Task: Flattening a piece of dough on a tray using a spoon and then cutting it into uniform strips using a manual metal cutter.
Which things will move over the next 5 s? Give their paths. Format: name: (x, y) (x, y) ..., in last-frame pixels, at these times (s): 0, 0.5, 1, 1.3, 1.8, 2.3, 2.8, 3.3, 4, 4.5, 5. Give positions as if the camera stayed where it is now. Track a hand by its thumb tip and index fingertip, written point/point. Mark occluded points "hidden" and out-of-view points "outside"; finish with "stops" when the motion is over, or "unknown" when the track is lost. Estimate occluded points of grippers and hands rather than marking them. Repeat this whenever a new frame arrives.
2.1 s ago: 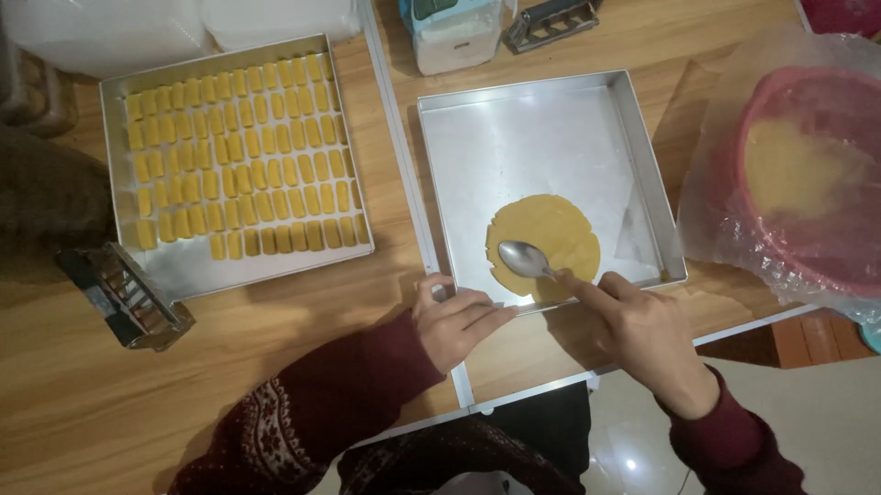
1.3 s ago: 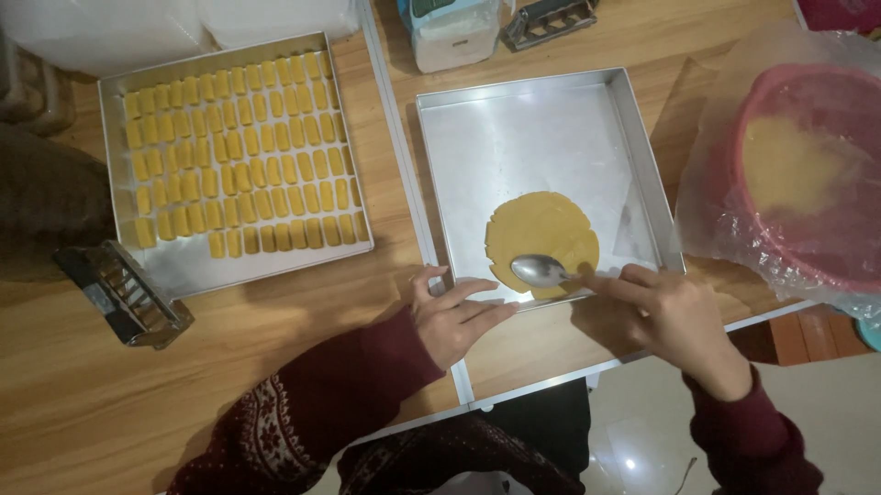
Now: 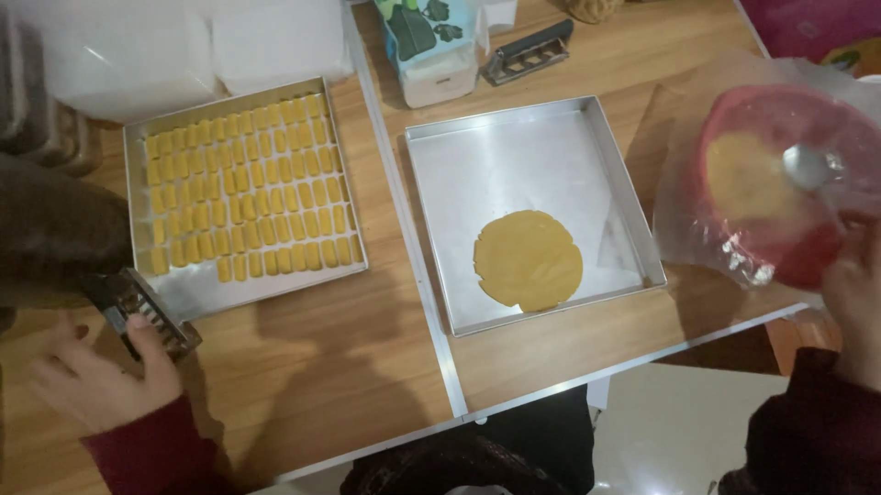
metal spoon: (829, 201) (765, 209) stops
metal strip cutter with taped black handle: (145, 316) (152, 305) (204, 298) (493, 292) (539, 226) (535, 224) (534, 222) (532, 224) (531, 227) (534, 216) (533, 215)
left hand: (134, 315)/(65, 316) (125, 298)/(132, 319) (211, 314)/(194, 302) (480, 311)/(472, 294) (527, 237)/(520, 216) (509, 220)/(504, 211) (507, 223)/(502, 211) (503, 223)/(498, 212) (502, 228)/(499, 209) (507, 224)/(502, 205) (504, 219)/(500, 203)

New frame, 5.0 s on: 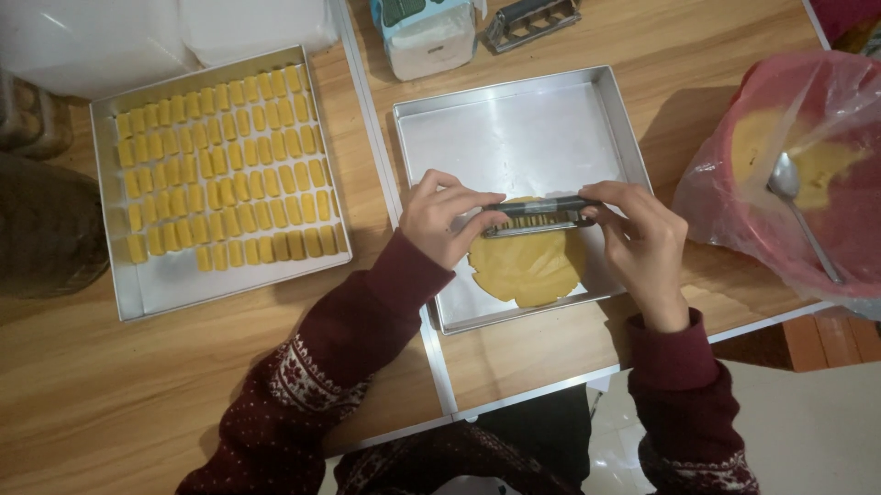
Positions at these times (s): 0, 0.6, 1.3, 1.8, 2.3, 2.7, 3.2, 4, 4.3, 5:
left hand: (504, 220)/(500, 201) (504, 218)/(501, 202) (505, 217)/(501, 206) (505, 219)/(501, 207) (507, 217)/(504, 209) (506, 215)/(502, 212) (505, 216)/(498, 219) (495, 207)/(499, 202) (434, 212)/(463, 161) (429, 226)/(460, 164)
right hand: (589, 203)/(584, 193) (591, 201)/(584, 190) (592, 202)/(585, 193) (591, 202)/(585, 194) (589, 202)/(584, 196) (589, 201)/(582, 195) (587, 205)/(580, 196) (501, 140)/(495, 117) (463, 143)/(468, 118) (472, 159)/(466, 117)

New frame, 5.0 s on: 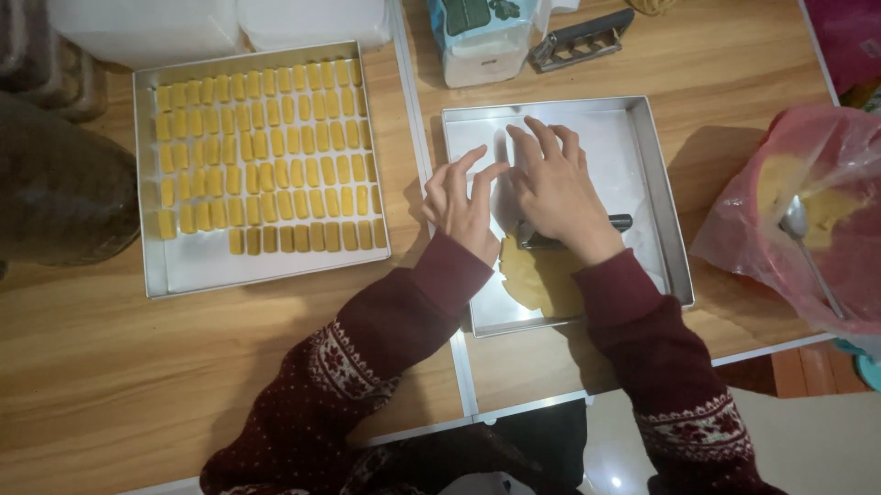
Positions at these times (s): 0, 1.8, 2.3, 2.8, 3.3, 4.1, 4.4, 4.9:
left hand: (466, 231)/(509, 175) (550, 240)/(554, 232) (544, 241)/(540, 241) (541, 234)/(541, 228) (538, 227)/(527, 161) (536, 233)/(532, 149) (548, 232)/(553, 201) (559, 229)/(556, 229)

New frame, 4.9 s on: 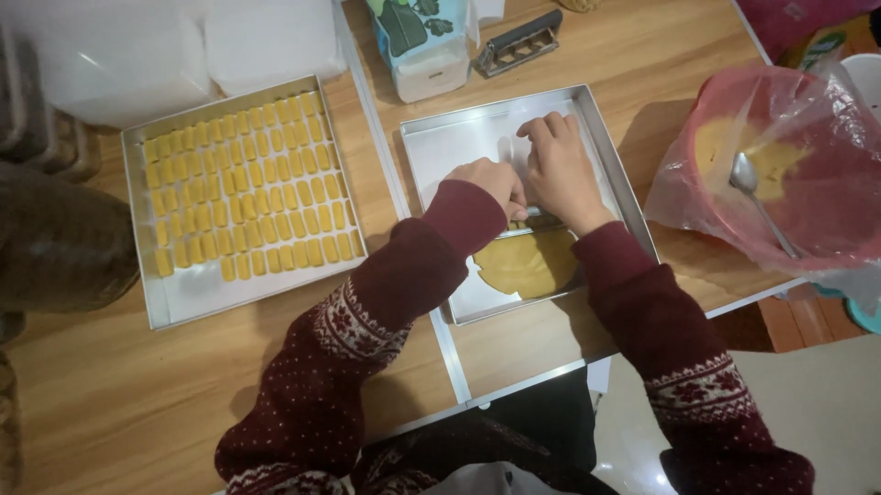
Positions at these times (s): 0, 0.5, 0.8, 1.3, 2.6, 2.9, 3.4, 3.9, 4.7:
left hand: (523, 214)/(521, 215) (525, 213)/(522, 219) (531, 215)/(523, 218) (463, 218)/(479, 205) (445, 262)/(474, 262) (447, 265)/(475, 265) (452, 263)/(476, 268) stops
right hand: (540, 148)/(524, 140) (537, 158)/(520, 145) (532, 154)/(521, 144) (486, 151)/(487, 138) (503, 153)/(489, 147) (511, 151)/(509, 144) (520, 161)/(509, 154) (516, 159)/(501, 142) (487, 174)/(459, 155)

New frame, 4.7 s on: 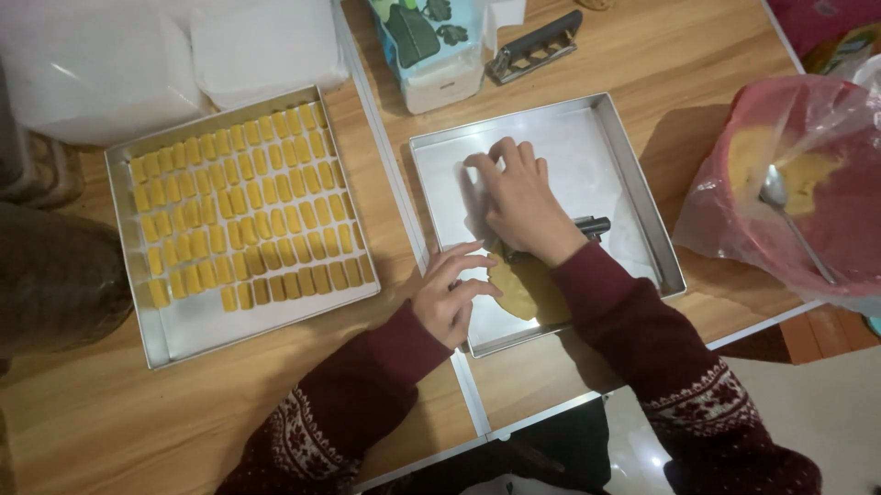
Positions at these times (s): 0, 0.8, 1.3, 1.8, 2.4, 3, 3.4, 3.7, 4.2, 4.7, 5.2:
right hand: (502, 190)/(471, 169) (495, 196)/(494, 167) (492, 194)/(490, 174) (497, 200)/(486, 171) (453, 199)/(452, 176) (467, 190)/(459, 167) (488, 186)/(488, 170) (483, 184)/(483, 171) (514, 166)/(495, 149) (533, 169)/(530, 156) (528, 168)/(528, 157)

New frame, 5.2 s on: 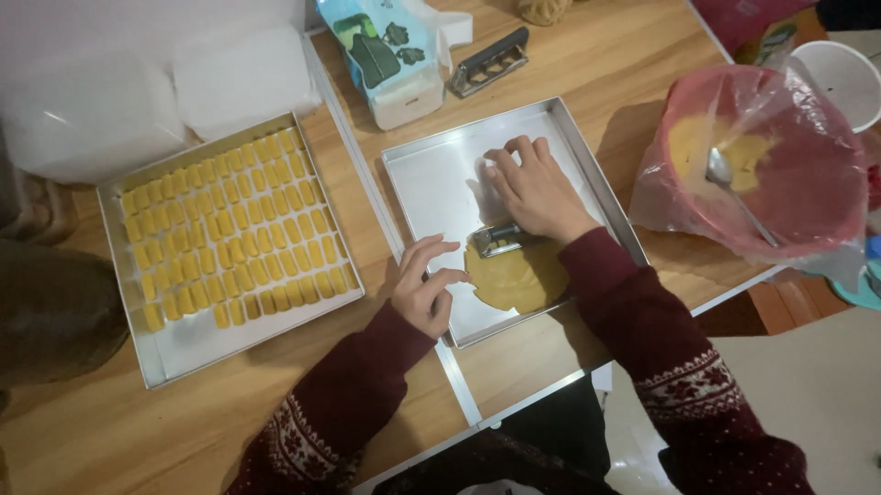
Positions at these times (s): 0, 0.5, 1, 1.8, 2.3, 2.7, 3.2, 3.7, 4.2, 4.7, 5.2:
metal strip cutter with taped black handle: (520, 237) (523, 240) (522, 233) (522, 241) (522, 234) (522, 241) (519, 237) (521, 242) (517, 237) (515, 216) (540, 161)
right hand: (490, 169)/(491, 161) (452, 190)/(453, 173) (437, 192)/(438, 175) (468, 178)/(469, 172) (471, 181)/(470, 170) (483, 168)/(479, 163) (483, 170)/(483, 171) (493, 218)/(495, 201) (524, 240)/(520, 223) (542, 207)/(523, 194) (551, 161)/(549, 142)

